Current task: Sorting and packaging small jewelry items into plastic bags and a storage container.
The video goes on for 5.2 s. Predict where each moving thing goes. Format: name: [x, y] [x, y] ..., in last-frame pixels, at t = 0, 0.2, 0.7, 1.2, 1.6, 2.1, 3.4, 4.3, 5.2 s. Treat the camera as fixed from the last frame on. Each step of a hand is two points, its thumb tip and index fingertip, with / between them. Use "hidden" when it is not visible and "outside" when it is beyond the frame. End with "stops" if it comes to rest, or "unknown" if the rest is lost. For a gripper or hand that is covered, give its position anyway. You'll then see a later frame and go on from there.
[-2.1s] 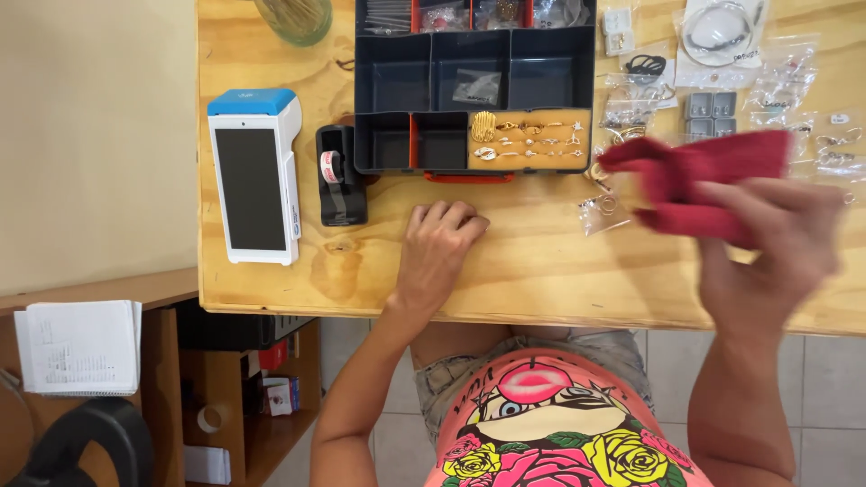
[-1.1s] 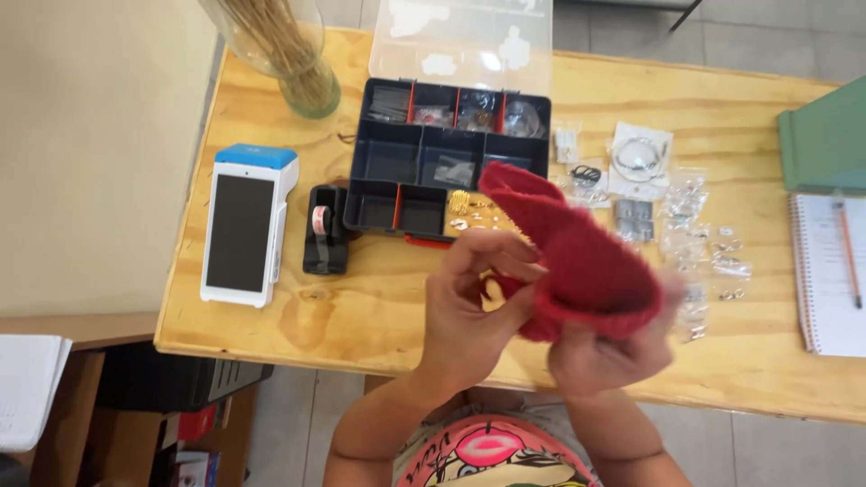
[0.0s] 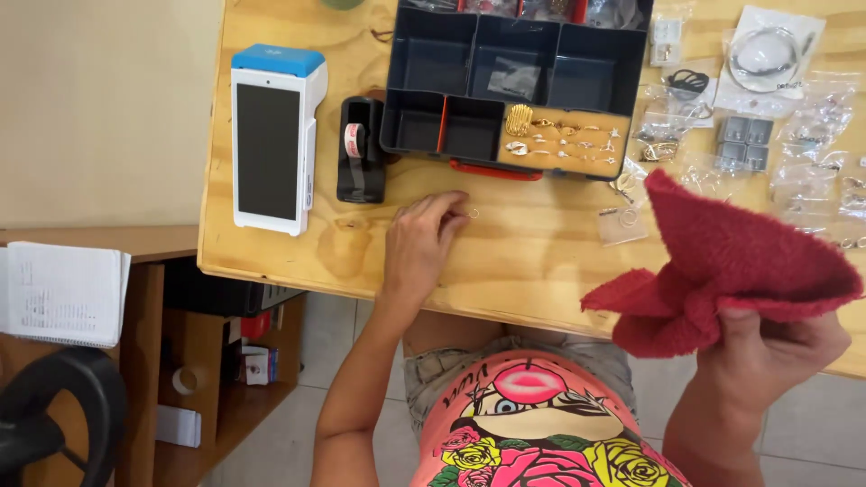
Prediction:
red cloth: [724, 268] [725, 269] [716, 272] [719, 276] [719, 276] [721, 277] [717, 279] [633, 226] [558, 246]
tiny silver ring: [474, 212] [475, 213] [479, 215] [482, 217] [493, 216] [507, 215] hidden hidden [503, 333]
left hand: [466, 221]/[466, 200] [471, 220]/[475, 209] [472, 218]/[468, 209] [479, 224]/[480, 209] [481, 222]/[478, 222] [501, 226]/[511, 209] [512, 224]/[510, 221] [629, 265]/[563, 250] [519, 347]/[466, 328]
right hand: [729, 293]/[742, 319] [733, 299]/[748, 327] [727, 296]/[734, 306] [731, 302]/[739, 310] [730, 305]/[737, 312] [733, 303]/[740, 315] [729, 306]/[739, 304] [698, 269]/[678, 295] [544, 259]/[507, 242]

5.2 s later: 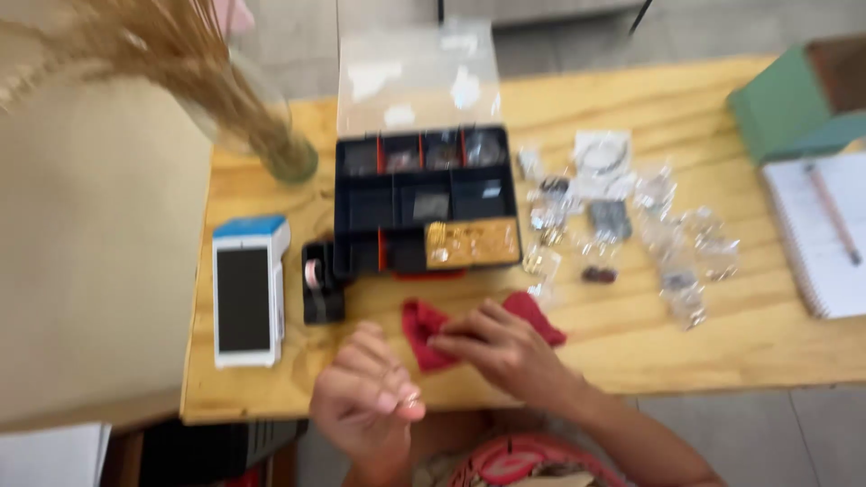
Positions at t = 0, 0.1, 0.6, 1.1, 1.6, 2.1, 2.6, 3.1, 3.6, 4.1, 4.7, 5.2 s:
small clear plastic bag with code label: [430, 206] [430, 206] [430, 206] [438, 203] [448, 200] [465, 194] [464, 210] [452, 235] [435, 280] [430, 295] [427, 287] [417, 252]
tiny silver ring: [410, 400] [409, 390] [498, 375] [456, 355] [450, 331] [442, 300] [469, 294] [428, 293] [438, 268] [442, 279] [435, 275] [456, 256]
left hand: [422, 408]/[388, 405] [420, 396]/[385, 389] [506, 376]/[492, 372] [455, 355]/[453, 356] [454, 340]/[457, 336] [443, 305]/[442, 293] [472, 296]/[467, 270] [435, 301]/[432, 269] [449, 274]/[411, 240] [448, 286]/[415, 275] [442, 284]/[416, 271] [411, 269]/[421, 248]
right hand: [463, 343]/[434, 337] [449, 334]/[434, 331] [525, 367]/[522, 347] [424, 192]/[416, 198] [426, 187]/[429, 198] [452, 210]/[445, 166] [453, 212]/[456, 209] [453, 213]/[473, 195] [454, 258]/[445, 245] [453, 283]/[446, 267] [436, 273]/[437, 270] [457, 252]/[462, 250]

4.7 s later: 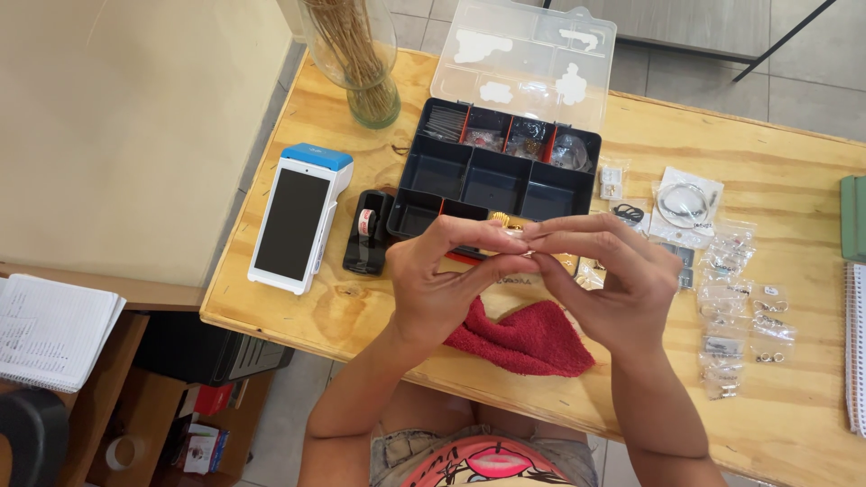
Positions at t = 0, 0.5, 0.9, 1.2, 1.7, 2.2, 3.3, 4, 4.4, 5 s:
small clear plastic bag with code label: [521, 260] [525, 223] [507, 197] [513, 193] [536, 223] [532, 212] [626, 354] [771, 367] stops
tiny silver ring: [528, 252] [548, 241] [533, 246] [525, 222] hidden hidden hidden hidden hidden hidden
left hand: [531, 262]/[513, 241] [515, 237]/[530, 221] [497, 190]/[504, 198] [499, 197]/[514, 192] [522, 222]/[526, 229] [537, 228]/[523, 216] [623, 346]/[635, 347] [543, 343]/[541, 340] [518, 340]/[537, 330] [527, 328]/[534, 301]
right hand: [526, 250]/[532, 247] [551, 237]/[555, 236] [538, 253]/[541, 247] [537, 226]/[533, 223] [542, 216]/[537, 213] [526, 222]/[541, 223] [632, 354]/[644, 343] [783, 353]/[814, 349] [682, 341]/[686, 337] [580, 327]/[581, 326]

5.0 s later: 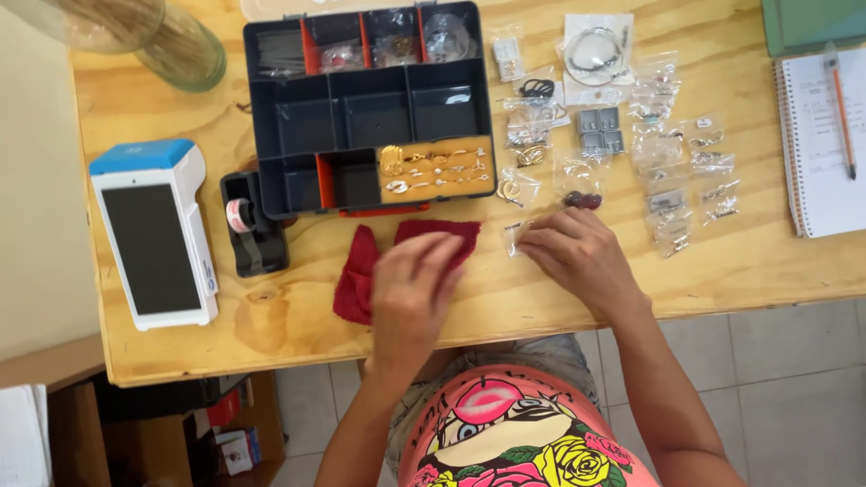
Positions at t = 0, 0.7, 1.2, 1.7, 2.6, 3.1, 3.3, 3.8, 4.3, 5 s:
small clear plastic bag: [520, 238] [509, 242] [485, 245] [491, 252] [485, 236] [533, 217] [515, 221] [504, 213] [502, 208] [507, 198]
small silver hoop earring: hidden hidden hidden hidden hidden [538, 227] hidden hidden hidden [491, 233]
small silver hoop earring: hidden hidden hidden hidden hidden [540, 228] hidden hidden hidden [491, 247]
left hand: [462, 268]/[459, 237] [487, 240]/[493, 232] [482, 245]/[461, 224] [481, 254]/[474, 240] [483, 237]/[446, 223] [493, 238]/[498, 217] [499, 229]/[502, 206] [493, 220]/[492, 208] [493, 220]/[489, 208] [493, 214]/[488, 202]
right hand: [519, 242]/[520, 240] [519, 227]/[518, 216] [493, 249]/[490, 238] [506, 238]/[493, 233] [501, 243]/[511, 237] [539, 209]/[535, 196] [527, 226]/[526, 211] [514, 203]/[511, 204] [508, 198]/[507, 200] [518, 183]/[513, 184]

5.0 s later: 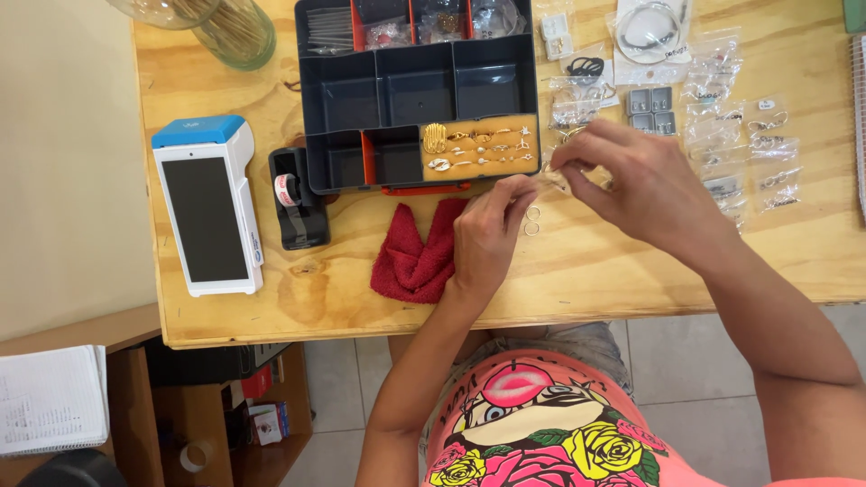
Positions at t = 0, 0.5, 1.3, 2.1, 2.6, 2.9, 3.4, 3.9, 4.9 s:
small clear plastic bag: [549, 181] [499, 152] [416, 104] stops
small silver hoop earring: [532, 214] [532, 214] [528, 225] [521, 228] [514, 226] [508, 225] [496, 235] [479, 248] [471, 272]
small silver hoop earring: [530, 229] [530, 229] hidden hidden hidden hidden hidden [493, 244] [509, 259]
left hand: [534, 197]/[530, 185] [494, 262]/[493, 249] [524, 233]/[521, 219] [521, 239]/[525, 217] [525, 237]/[519, 228] [512, 229]/[508, 221] [482, 230]/[495, 221] [485, 246]/[479, 241] [469, 275]/[466, 263]
right hand: [564, 165]/[559, 165] [418, 107]/[407, 70] [606, 244]/[602, 233] [571, 232]/[567, 222] [557, 231]/[557, 218] [523, 231]/[528, 207] [537, 216]/[540, 206] [488, 250]/[492, 233] [524, 258]/[530, 238]

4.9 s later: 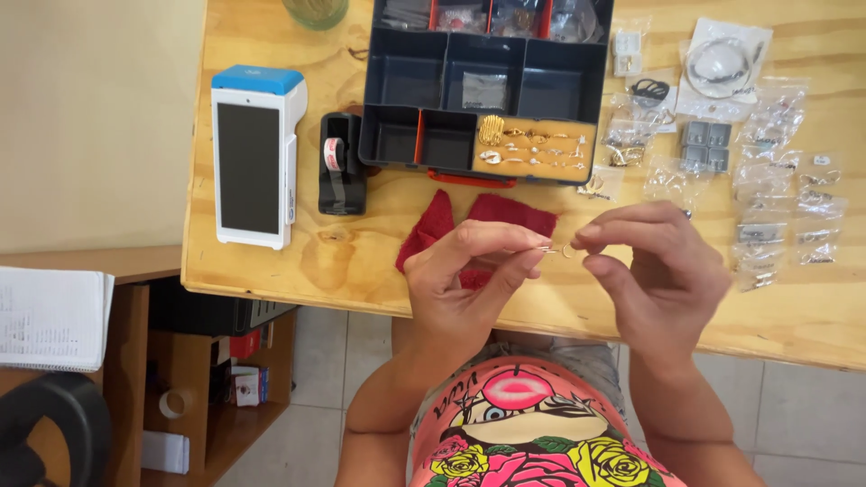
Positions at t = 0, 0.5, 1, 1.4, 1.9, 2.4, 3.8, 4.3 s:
small silver hoop earring: [548, 249] [543, 255] [543, 259] [547, 265] [544, 263] [540, 264] [548, 248] [556, 270]
small silver hoop earring: [568, 250] [552, 254] [552, 257] [554, 262] [550, 261] [546, 262] [552, 247] [554, 264]
right hand: [584, 252]/[592, 234] [550, 238]/[572, 241] [554, 249]/[572, 251] [551, 257]/[578, 256] [544, 253]/[571, 257] [539, 255]/[566, 259] [557, 242]/[578, 242] [555, 257]/[583, 262]

